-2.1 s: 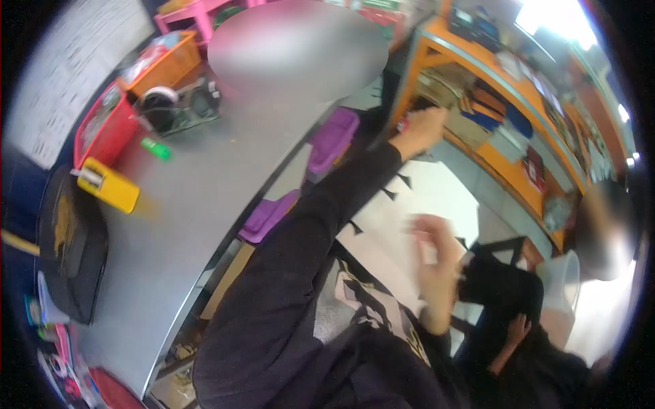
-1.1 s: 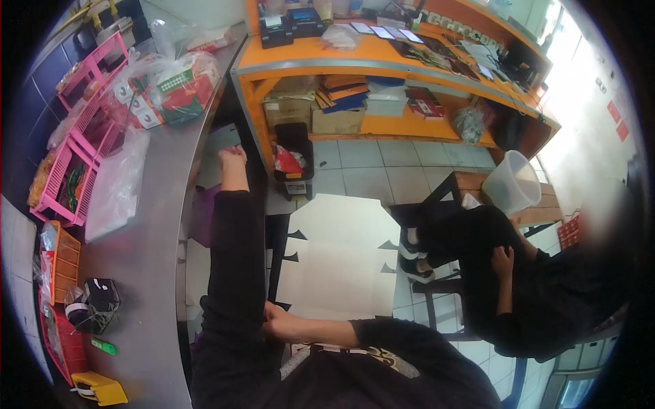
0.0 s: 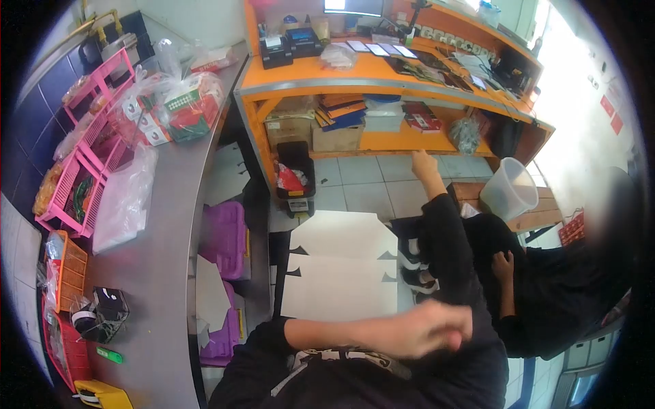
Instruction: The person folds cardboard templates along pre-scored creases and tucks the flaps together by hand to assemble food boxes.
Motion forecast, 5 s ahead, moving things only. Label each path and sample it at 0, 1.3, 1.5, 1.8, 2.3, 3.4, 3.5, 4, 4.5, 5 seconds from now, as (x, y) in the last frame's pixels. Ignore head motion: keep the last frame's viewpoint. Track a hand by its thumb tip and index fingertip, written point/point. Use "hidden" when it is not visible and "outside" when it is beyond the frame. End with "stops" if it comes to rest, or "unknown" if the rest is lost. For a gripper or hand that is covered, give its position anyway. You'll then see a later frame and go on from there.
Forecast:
red and green cardboard food box: hidden hidden hidden hidden hidden (328, 258) (328, 257) (332, 255) (296, 244) (299, 214)
left hand: (461, 331)/(455, 325) (444, 343)/(458, 327) (442, 368)/(463, 355) (424, 281)/(438, 293) (308, 279)/(319, 263) (346, 275)/(344, 259) (355, 276)/(354, 261) (358, 268)/(354, 256) (291, 235)/(294, 225) (297, 226)/(287, 209)
right hand: (415, 157)/(415, 152) (392, 118)/(388, 118) (375, 113)/(371, 112) (369, 157)/(359, 151) (422, 254)/(426, 243) (367, 270)/(384, 253) (365, 272)/(383, 253) (363, 274)/(367, 259) (364, 285)/(349, 262) (333, 285)/(330, 252)

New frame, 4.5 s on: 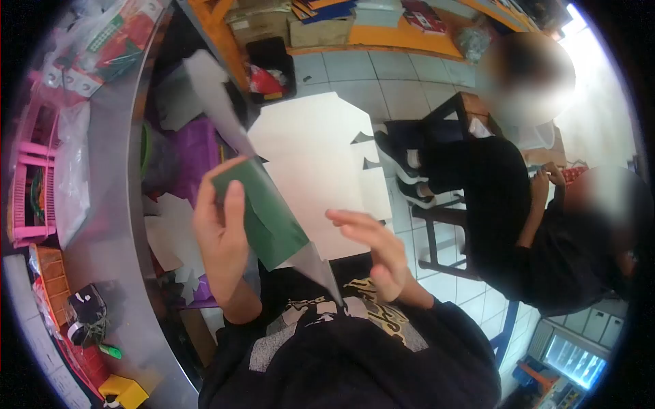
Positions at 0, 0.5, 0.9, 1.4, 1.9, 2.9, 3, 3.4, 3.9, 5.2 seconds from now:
red and green cardboard food box: (256, 194) (252, 152) (337, 166) (348, 154) (369, 134) (350, 150) (347, 150) (339, 145) (336, 147) (352, 166)
left hand: (246, 183)/(250, 164) (248, 176)/(230, 147) (322, 175)/(298, 148) (344, 177)/(319, 150) (335, 213)/(321, 182) (334, 225)/(333, 195) (336, 228)/(335, 205) (329, 214)/(316, 181) (341, 201)/(327, 182) (334, 210)/(337, 200)
right hand: (364, 259)/(340, 223) (318, 251)/(309, 211) (353, 231)/(367, 213) (370, 219)/(396, 181) (401, 192)/(416, 154) (368, 215)/(369, 202) (367, 214)/(370, 202) (361, 221)/(362, 201) (327, 246)/(356, 178) (337, 246)/(349, 218)

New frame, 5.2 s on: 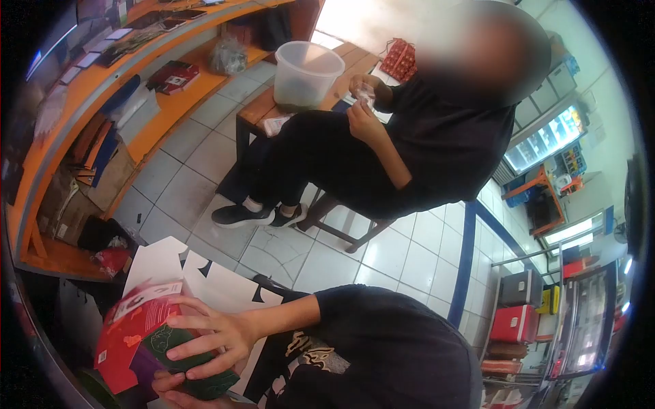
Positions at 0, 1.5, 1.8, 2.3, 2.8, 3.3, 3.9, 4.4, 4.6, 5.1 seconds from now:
red and green cardboard food box: (162, 343) (144, 355) (158, 374) (180, 369) (192, 362) (186, 354) (97, 361) (107, 368) (115, 383) (126, 378)
left hand: (168, 396)/(178, 371) (204, 384)/(189, 369) (204, 381)/(195, 371) (197, 375)/(205, 367) (205, 364)/(199, 355) (201, 356)/(193, 346) (109, 380)/(94, 370) (129, 380)/(110, 372) (137, 385)/(115, 379) (165, 359)/(145, 351)
right hand: (221, 380)/(195, 373) (149, 272)/(150, 255) (183, 365)/(164, 357) (188, 393)/(170, 375) (195, 368)/(183, 367) (184, 361)/(171, 355) (156, 364)/(132, 361) (157, 377)/(131, 378) (165, 373)/(139, 378) (148, 383)/(100, 339)

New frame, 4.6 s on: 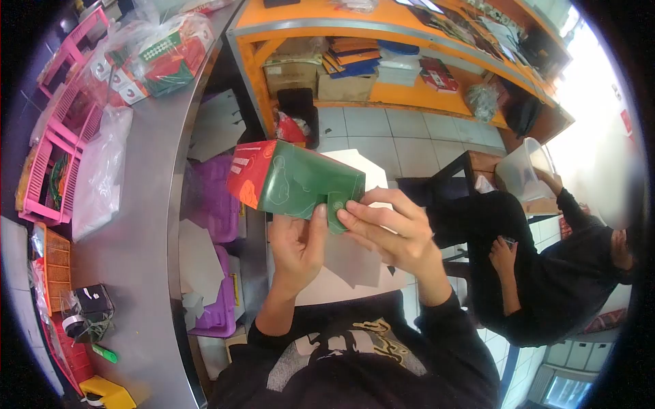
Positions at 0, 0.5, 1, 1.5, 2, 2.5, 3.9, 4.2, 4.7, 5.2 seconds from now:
red and green cardboard food box: (297, 184) (314, 195) (317, 191) (380, 198) (353, 249) (248, 293) hidden hidden hidden hidden
red and green cardboard food box: hidden hidden hidden hidden hidden hidden (339, 227) (339, 226) (343, 228) (308, 209)
left hand: (318, 210)/(307, 183) (346, 225)/(348, 204) (368, 225)/(369, 208) (341, 212)/(299, 177) (333, 234)/(315, 209) (194, 288)/(201, 273) (275, 255)/(269, 246) (388, 249)/(391, 234) (372, 229)/(364, 226) (312, 226)/(308, 203)
right hand: (354, 233)/(347, 211) (367, 223)/(405, 162) (378, 216)/(381, 187) (461, 221)/(441, 198) (391, 249)/(382, 223) (358, 243)/(370, 201) (379, 252)/(408, 230) (386, 248)/(407, 231) (387, 274)/(382, 265) (342, 315)/(343, 277)

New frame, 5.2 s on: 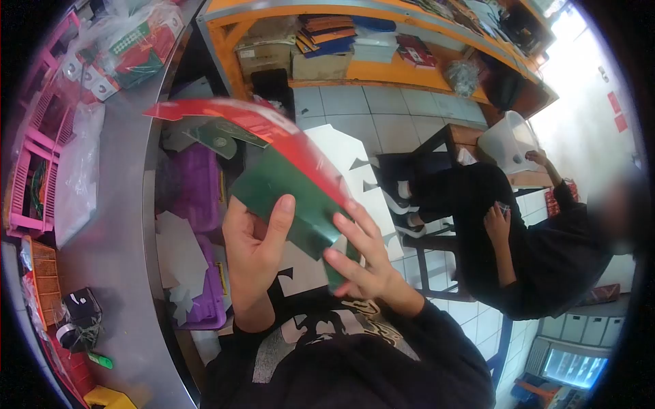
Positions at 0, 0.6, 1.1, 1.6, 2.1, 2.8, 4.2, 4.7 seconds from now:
red and green cardboard food box: (281, 184) (299, 186) (319, 191) (343, 203) (307, 251) (304, 208) (333, 213) (349, 229)
left hand: (284, 199)/(278, 174) (317, 203)/(319, 182) (331, 209)/(327, 190) (341, 288)/(342, 273) (342, 319)/(343, 296) (303, 247)/(298, 241) (329, 251)/(326, 236) (335, 269)/(337, 257)
right hand: (324, 293)/(321, 251) (340, 249)/(347, 219) (359, 240)/(386, 200) (382, 238)/(381, 213) (351, 316)/(345, 309) (326, 329)/(338, 270) (350, 242)/(347, 206) (359, 214)/(363, 202)

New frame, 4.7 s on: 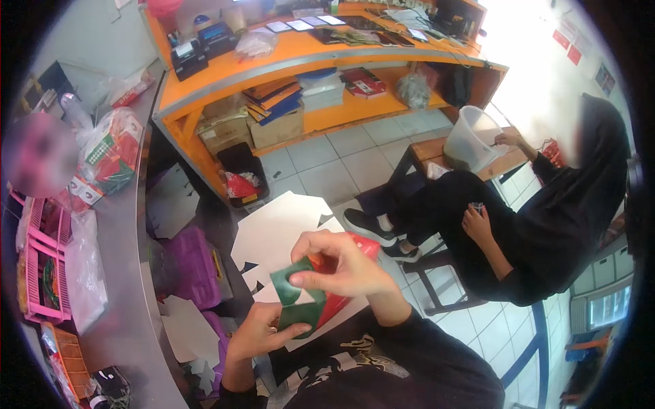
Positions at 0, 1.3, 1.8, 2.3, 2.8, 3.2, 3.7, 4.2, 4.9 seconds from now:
red and green cardboard food box: (312, 286) (311, 253) (316, 251) (334, 257) (334, 255) (238, 234) (213, 245) (223, 258) (210, 262)
left hand: (304, 323)/(305, 313) (317, 291)/(312, 290) (310, 292)/(312, 289) (311, 293)/(315, 293) (324, 295)/(321, 285) (229, 262)/(218, 251) (212, 259)/(189, 252) (224, 265)/(194, 257) (200, 290)/(194, 267)
right hand: (292, 282)/(297, 270) (295, 271)/(281, 259) (304, 301)/(298, 283) (323, 297)/(312, 285) (324, 305)/(318, 291) (292, 304)/(294, 279) (285, 285)/(276, 267) (283, 268)/(281, 255) (269, 300)/(247, 283)

